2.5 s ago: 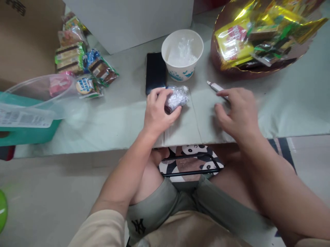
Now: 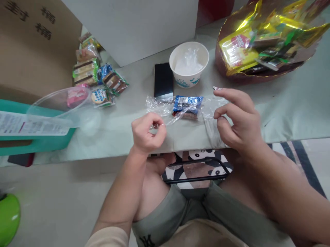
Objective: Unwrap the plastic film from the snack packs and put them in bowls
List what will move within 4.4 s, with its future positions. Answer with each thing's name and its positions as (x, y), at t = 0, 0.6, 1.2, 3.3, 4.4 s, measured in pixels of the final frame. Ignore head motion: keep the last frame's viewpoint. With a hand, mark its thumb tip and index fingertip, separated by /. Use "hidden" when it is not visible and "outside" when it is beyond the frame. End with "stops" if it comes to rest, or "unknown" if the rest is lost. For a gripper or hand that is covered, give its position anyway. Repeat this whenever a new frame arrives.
blue and brown snack pack bundle: (187, 106) (192, 115) (190, 114) (257, 44) (249, 46)
clear plastic film: (178, 111) (189, 130) (190, 134) (187, 121) (189, 129)
left hand: (159, 122)/(159, 126) (163, 150)/(159, 155) (177, 122)/(174, 127) (162, 109)/(157, 117) (162, 110)/(156, 118)
right hand: (218, 114)/(210, 117) (202, 121)/(209, 129) (198, 124)/(197, 104) (253, 70)/(258, 61) unknown

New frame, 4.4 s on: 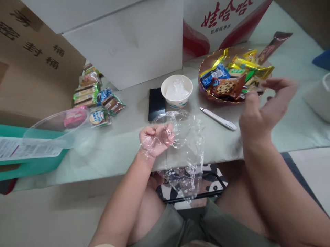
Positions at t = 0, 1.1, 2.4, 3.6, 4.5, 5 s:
clear plastic film: (181, 148) (180, 137) (179, 131) (163, 118) (164, 118) (164, 126)
left hand: (157, 131)/(152, 138) (156, 126)/(154, 125) (154, 126)/(153, 123) (139, 113)/(135, 112) (141, 114)/(142, 115) (137, 117)/(139, 115)

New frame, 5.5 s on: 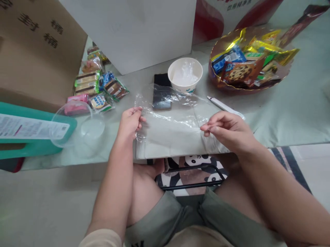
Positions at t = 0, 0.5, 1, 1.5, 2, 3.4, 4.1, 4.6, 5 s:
clear plastic film: (170, 118) (175, 122) (181, 117) (177, 118) (172, 118) (172, 117) (187, 130) (199, 124) (190, 125)
left hand: (140, 113)/(143, 109) (151, 132)/(141, 113) (172, 147)/(172, 131) (141, 126)/(144, 129) (146, 122)/(143, 124) (144, 115)/(138, 104) (153, 128)/(152, 121) (182, 132)/(183, 136) (183, 128)/(181, 120)
right hand: (209, 128)/(207, 128) (213, 111)/(209, 111) (230, 94)/(224, 98) (214, 112)/(215, 93) (203, 108)/(207, 100) (180, 129)/(174, 124) (190, 137)/(190, 140) (200, 132)/(201, 132) (203, 117)/(206, 110)

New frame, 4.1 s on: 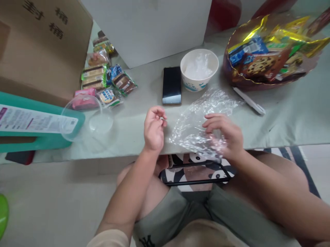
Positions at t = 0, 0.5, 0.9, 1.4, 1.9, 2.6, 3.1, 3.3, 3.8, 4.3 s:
clear plastic film: (203, 125) (215, 120) (203, 121) (195, 120) (192, 130) (188, 116) (180, 133) (184, 136) (190, 129) (182, 121)
left hand: (165, 123)/(165, 115) (195, 127)/(195, 132) (195, 123)/(193, 116) (181, 119)/(183, 104) (196, 138)/(197, 130) (177, 117)/(177, 118) (167, 114)/(165, 105) (160, 108)/(161, 105) (200, 127)/(195, 125) (182, 121)/(178, 119)
right hand: (205, 132)/(206, 135) (217, 128)/(216, 127) (217, 112)/(220, 105) (197, 135)/(194, 125) (202, 135)/(196, 135) (208, 113)/(206, 103) (182, 148)/(177, 131) (186, 152)/(180, 146) (197, 123)/(196, 122) (188, 119)/(185, 116)

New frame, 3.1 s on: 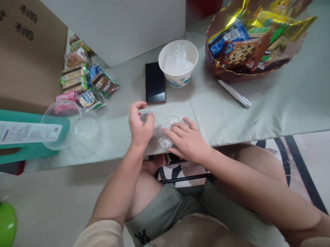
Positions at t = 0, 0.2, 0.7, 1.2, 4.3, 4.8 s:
clear plastic film: (169, 132) (173, 134) (177, 126) (166, 119) (178, 61) (178, 61)
left hand: (149, 115)/(146, 105) (141, 109)/(141, 106) (181, 126)/(179, 124) (162, 122)/(159, 119) unknown
right hand: (168, 148)/(161, 132) (172, 152)/(166, 146) (178, 122)/(178, 122) (167, 120)/(166, 116) unknown

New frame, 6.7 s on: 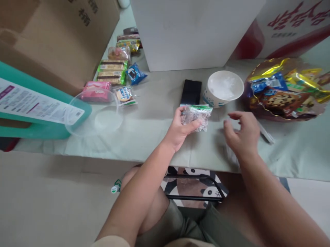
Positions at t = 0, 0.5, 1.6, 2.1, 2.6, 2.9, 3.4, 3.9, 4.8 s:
white utility knife: (265, 133) (251, 127) (219, 126) (231, 119) (246, 123) stops
green-edged brown snack pack: (196, 117) (198, 118) (186, 106) (208, 128) (210, 130) (204, 131) (199, 126) (198, 127) (201, 128)
clear plastic film: (196, 119) (199, 119) (189, 107) (212, 129) (211, 126) (188, 122) (185, 121) (191, 126) (197, 129)
left hand: (204, 121)/(190, 109) (206, 123)/(194, 108) (192, 116)/(175, 102) (207, 135)/(202, 126) (210, 133)/(206, 132) (188, 120)/(183, 124) (175, 116)/(171, 119) (169, 109)/(167, 108) (184, 121)/(183, 125)
right hand: (226, 121)/(226, 116) (245, 131)/(246, 123) (216, 127)/(212, 134) (223, 125)/(222, 118) (224, 133)/(220, 128) (210, 134)/(205, 122) (227, 123)/(223, 124) (232, 127)/(227, 119) (239, 125)/(235, 126)

